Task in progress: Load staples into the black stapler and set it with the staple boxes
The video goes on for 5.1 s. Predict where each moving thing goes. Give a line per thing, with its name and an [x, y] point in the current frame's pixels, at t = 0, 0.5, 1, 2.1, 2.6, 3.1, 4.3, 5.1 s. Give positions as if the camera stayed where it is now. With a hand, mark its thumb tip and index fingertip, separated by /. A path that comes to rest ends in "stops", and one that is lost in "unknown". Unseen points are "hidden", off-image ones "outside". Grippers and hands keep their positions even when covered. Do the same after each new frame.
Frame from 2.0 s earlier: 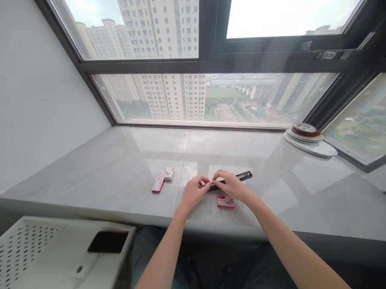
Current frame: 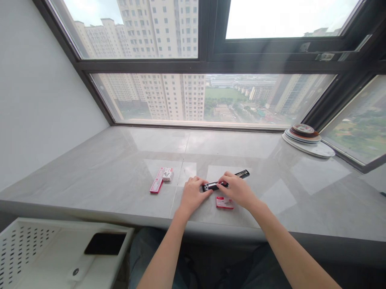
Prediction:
black stapler: [226, 181] [229, 184] [220, 184] [228, 186] [230, 183] [228, 192] [226, 191] [225, 190]
pink staple box: [224, 203] [224, 203] [224, 203] [224, 203] [227, 204] [217, 197] [218, 204] [218, 204]
pink staple box: [156, 186] [156, 186] [156, 186] [156, 186] [156, 186] [156, 186] [219, 195] [219, 198]
pink staple box: [160, 173] [160, 173] [160, 173] [160, 173] [160, 173] [160, 173] [160, 173] [159, 183]
left hand: [211, 191]/[210, 186] [212, 191]/[212, 185] [206, 188]/[211, 183] [218, 192]/[218, 187] [218, 201]/[237, 202] [213, 206]/[218, 183] [221, 205]/[221, 189] [159, 189]/[159, 177]
right hand: [219, 184]/[219, 185] [246, 185]/[242, 184] [222, 187]/[226, 184] [237, 186]/[234, 181] [230, 184]/[232, 179] [231, 190]/[227, 186] stops

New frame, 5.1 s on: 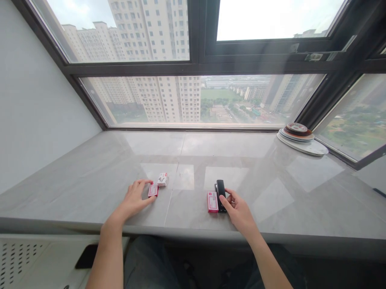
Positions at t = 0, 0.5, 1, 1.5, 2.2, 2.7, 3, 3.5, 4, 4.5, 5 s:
black stapler: [221, 195] [221, 196] [222, 195] [222, 196] [254, 189] [287, 188] stops
pink staple box: [213, 209] [213, 209] [213, 209] [214, 210] [248, 203] [279, 198] stops
pink staple box: [212, 201] [212, 201] [212, 201] [215, 206] [248, 199] [279, 195] stops
pink staple box: [153, 189] [213, 199] [214, 199] [214, 199] [248, 193] [281, 190] stops
small white staple box: [163, 179] [163, 179] [164, 178] [206, 184] [240, 179] [275, 177] [271, 178] stops
left hand: [153, 196]/[153, 183] [215, 209]/[216, 190] [172, 177]/[167, 173] [208, 182]/[206, 183] [241, 179]/[236, 180] [274, 175]/[259, 175] [228, 191]/[228, 190] [214, 199]/[213, 184] [212, 200]/[210, 184] stops
right hand: [224, 196]/[223, 191] [224, 197]/[223, 192] [224, 207]/[230, 193] [218, 213]/[218, 196] [253, 206]/[250, 198] [295, 198]/[303, 182] [254, 201]/[250, 191] [220, 201]/[222, 186] unknown

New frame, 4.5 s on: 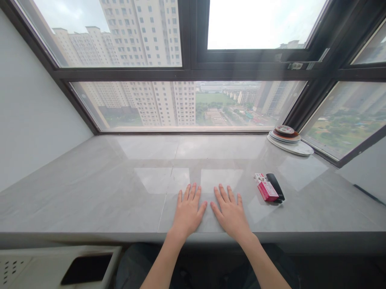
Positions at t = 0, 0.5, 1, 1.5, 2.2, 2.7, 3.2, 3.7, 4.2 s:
black stapler: [276, 187] [276, 187] [276, 187] [276, 187] [276, 187] [276, 187] [268, 185] [201, 190] [215, 197]
pink staple box: [268, 197] [268, 197] [268, 197] [268, 197] [268, 197] [268, 197] [262, 197] [225, 198] [188, 199]
pink staple box: [268, 194] [268, 194] [268, 194] [268, 194] [268, 194] [268, 194] [262, 194] [190, 199] [172, 191]
pink staple box: [270, 189] [270, 189] [270, 189] [270, 189] [270, 189] [270, 189] [264, 189] [191, 192] [170, 186]
small white staple box: [260, 178] [260, 178] [260, 178] [260, 178] [260, 178] [260, 178] [255, 178] [194, 180] [189, 179]

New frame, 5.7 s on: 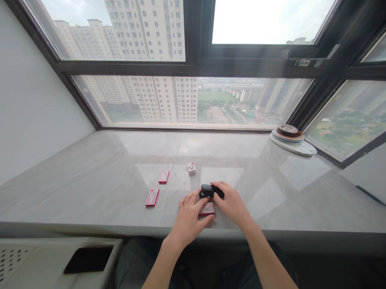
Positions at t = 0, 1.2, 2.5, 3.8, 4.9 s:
pink staple box: [207, 209] [207, 208] [200, 206] [151, 196] [151, 196]
pink staple box: [153, 197] [153, 197] [153, 197] [153, 197] [166, 191]
left hand: [210, 215]/[210, 200] [199, 215]/[200, 205] [196, 213]/[199, 203] [208, 203]/[207, 197] [170, 190]/[166, 180]
right hand: [217, 193]/[211, 184] [214, 203]/[217, 212] [208, 208]/[206, 211] [218, 187]/[218, 182] [210, 190]/[212, 187]

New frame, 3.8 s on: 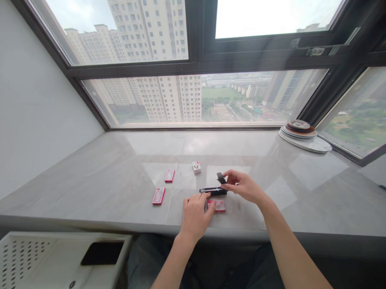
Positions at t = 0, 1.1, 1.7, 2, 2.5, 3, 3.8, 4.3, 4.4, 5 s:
black stapler: [216, 188] [212, 187] [215, 191] [198, 189] [165, 187] stops
pink staple box: [169, 176] [169, 175] [178, 177] [182, 178] [154, 178] stops
pink staple box: [159, 196] [173, 190] hidden hidden hidden hidden [150, 194] stops
small white staple box: [196, 167] [196, 167] [194, 168] [190, 179] [161, 180] stops
left hand: [214, 202]/[213, 196] [176, 189]/[172, 179] [202, 176]/[201, 166] [193, 190]/[196, 179] [160, 187]/[165, 179] [160, 190]/[165, 182] unknown
right hand: [224, 186]/[224, 181] [216, 189]/[218, 186] [214, 187]/[213, 192] [202, 187]/[198, 185] [166, 186]/[164, 181] [200, 184]/[200, 178] [222, 202]/[222, 186] stops

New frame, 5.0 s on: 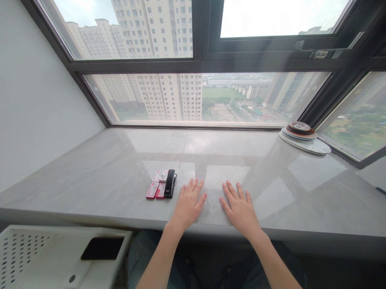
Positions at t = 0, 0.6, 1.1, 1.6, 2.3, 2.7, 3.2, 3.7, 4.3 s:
black stapler: [170, 183] [170, 183] [177, 181] [212, 181] [226, 179] stops
pink staple box: [160, 191] [160, 191] [160, 191] [160, 191] [160, 191] [168, 189] [215, 197] [222, 197] [214, 197]
left hand: [205, 196]/[206, 182] [206, 200]/[206, 185] [204, 205]/[210, 193] [213, 202]/[215, 189] [208, 195]/[206, 183] [177, 201]/[178, 194] [213, 202]/[214, 195] stops
right hand: [224, 200]/[224, 185] [217, 194]/[218, 185] [174, 179]/[178, 173] [210, 182]/[210, 177] [255, 176]/[247, 175] [244, 198]/[240, 195] [224, 196]/[223, 201] [234, 193]/[235, 196] [221, 196]/[219, 197]

